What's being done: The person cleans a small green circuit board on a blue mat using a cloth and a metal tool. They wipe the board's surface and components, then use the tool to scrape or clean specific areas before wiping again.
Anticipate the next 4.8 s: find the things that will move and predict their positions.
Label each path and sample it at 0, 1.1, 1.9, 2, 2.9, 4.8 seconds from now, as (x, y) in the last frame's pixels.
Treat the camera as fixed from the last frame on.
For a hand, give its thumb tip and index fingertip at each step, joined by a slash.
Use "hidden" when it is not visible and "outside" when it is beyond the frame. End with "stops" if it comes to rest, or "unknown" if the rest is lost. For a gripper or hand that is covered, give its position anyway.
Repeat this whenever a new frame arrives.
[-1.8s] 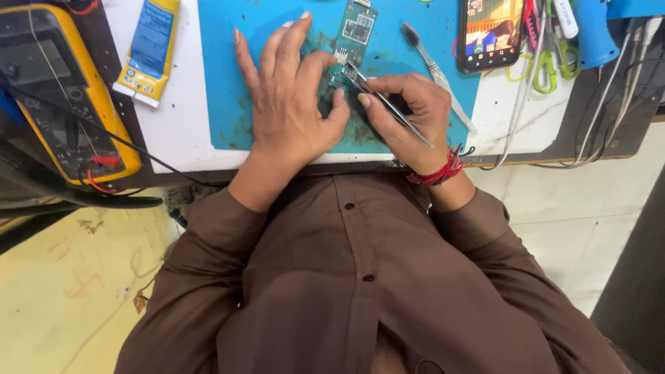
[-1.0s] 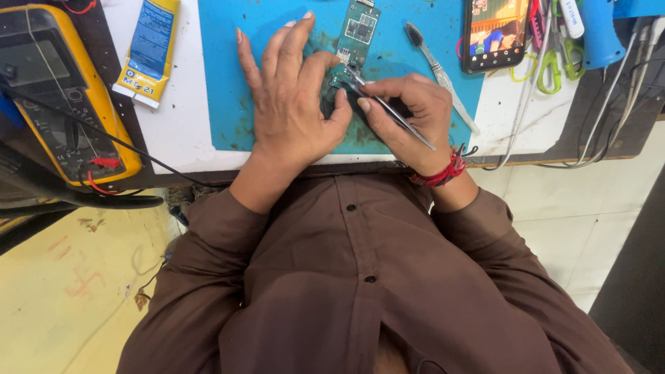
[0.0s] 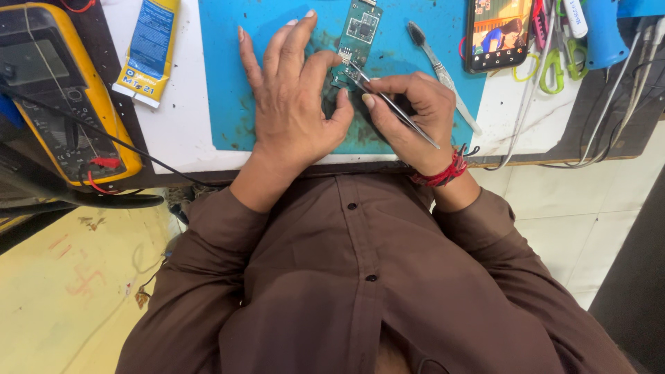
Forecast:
metal tweezers: (393, 106) (391, 107) (390, 109) (391, 107) (394, 109) (424, 86)
left hand: (344, 91)/(333, 64) (343, 92)/(332, 63) (344, 90)/(333, 63) (340, 91)/(333, 62) (345, 89)/(333, 62) (284, 34)/(291, 33)
right hand: (369, 97)/(376, 83) (369, 98)/(374, 84) (367, 101)/(371, 88) (369, 97)/(374, 85) (372, 99)/(378, 87) (411, 90)/(418, 61)

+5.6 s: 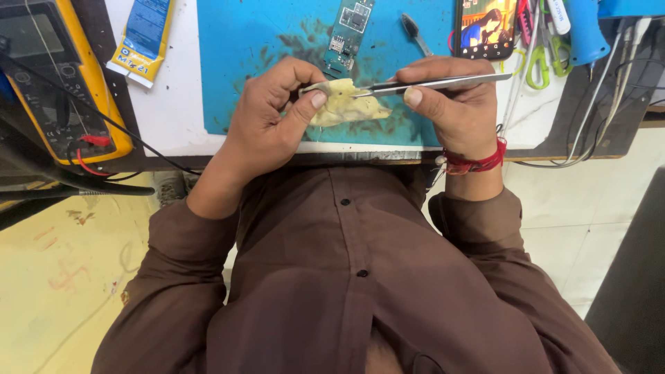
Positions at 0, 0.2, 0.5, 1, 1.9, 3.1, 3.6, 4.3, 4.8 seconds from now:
metal tweezers: (431, 84) (435, 84) (428, 99) (360, 114) (353, 168) (398, 87) (399, 82) (395, 88) (395, 79)
pale yellow cloth: (346, 103) (347, 86) (369, 119) (354, 134) (359, 131) (369, 74) (368, 69) (364, 74) (368, 67)
left hand: (323, 93)/(325, 86) (336, 101)/(334, 76) (358, 109)/(354, 102) (346, 118)/(340, 116) (351, 107)/(362, 106) (344, 104)/(338, 69) stops
right hand: (411, 97)/(410, 77) (406, 92)/(408, 78) (404, 102)/(406, 84) (363, 116)/(365, 105) (389, 117)/(386, 104) (353, 73)/(358, 63) (350, 68)/(355, 57) stops

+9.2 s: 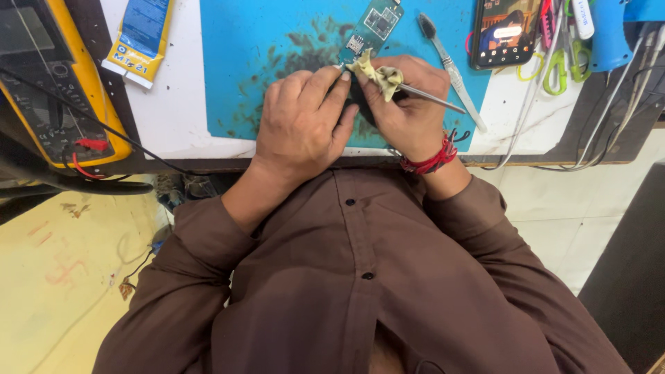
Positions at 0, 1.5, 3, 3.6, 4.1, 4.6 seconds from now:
metal tweezers: (409, 89) (406, 93) (413, 84) (407, 87) (409, 79) (400, 80)
right hand: (363, 72)/(367, 63) (359, 75)/(363, 65) (364, 69)/(369, 62) (363, 66)/(367, 56) (362, 64)/(366, 53) (359, 65)/(361, 51)

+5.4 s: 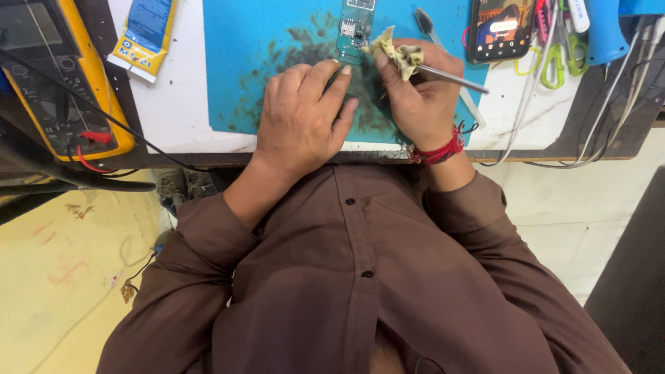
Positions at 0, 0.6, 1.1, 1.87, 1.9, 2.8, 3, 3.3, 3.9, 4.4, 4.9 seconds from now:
metal tweezers: (428, 70) (421, 75) (426, 68) (424, 60) (427, 60) (441, 58) (452, 82) (433, 121) hidden hidden hidden
pale yellow cloth: (396, 54) (389, 59) (394, 54) (393, 44) (394, 45) (412, 33) (420, 62) (395, 112) (404, 114) (368, 55) (366, 45)
left hand: (351, 104)/(345, 69) (351, 105)/(346, 70) (353, 107)/(350, 62) (353, 104)/(353, 62) (353, 104)/(353, 62) (352, 102)/(350, 64) (353, 104)/(348, 69) (363, 128)/(364, 116) (379, 120)/(380, 92) (354, 77)/(344, 34) (357, 75)/(349, 34)
right hand: (374, 58)/(381, 52) (379, 58)/(383, 54) (379, 56)/(383, 49) (379, 42)/(385, 39) (378, 43)/(383, 40) (397, 39)/(402, 25) (403, 68)/(405, 55) (386, 123)/(382, 112) (403, 115)/(402, 96) (383, 62)/(379, 55) (392, 60)/(381, 54)

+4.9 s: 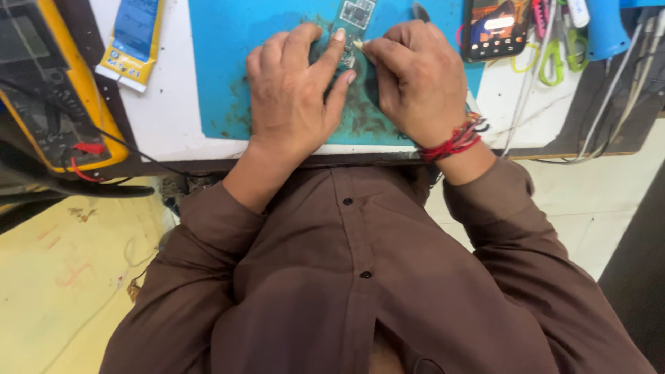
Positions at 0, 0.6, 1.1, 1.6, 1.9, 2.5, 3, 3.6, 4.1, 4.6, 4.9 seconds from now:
small green circuit board: (351, 30) (356, 29) (353, 30) (354, 31) (351, 32) (348, 33) (351, 33) (350, 33) (342, 39) (334, 57) (330, 51)
pale yellow cloth: (359, 45) (360, 41) (358, 33) (356, 40) (350, 43) (346, 41) (350, 42) (351, 46) (383, 72) (356, 64) (348, 60)
left hand: (351, 75)/(342, 34) (350, 77)/(342, 37) (351, 76)/(342, 34) (350, 77)/(342, 35) (351, 79)/(343, 37) (348, 78)/(340, 36) (347, 79)/(339, 37) (347, 77)/(339, 34) (350, 73)/(323, 26) (312, 77)/(332, 43) (318, 80)/(318, 54)
right hand: (386, 59)/(374, 53) (381, 56)/(371, 50) (381, 50)/(373, 45) (383, 55)/(372, 49) (385, 59)/(369, 49) (381, 61)/(366, 50) (381, 61)/(363, 49) (382, 62)/(365, 50) (389, 74)/(390, 66) (370, 71)/(368, 64) (368, 72)/(355, 65)

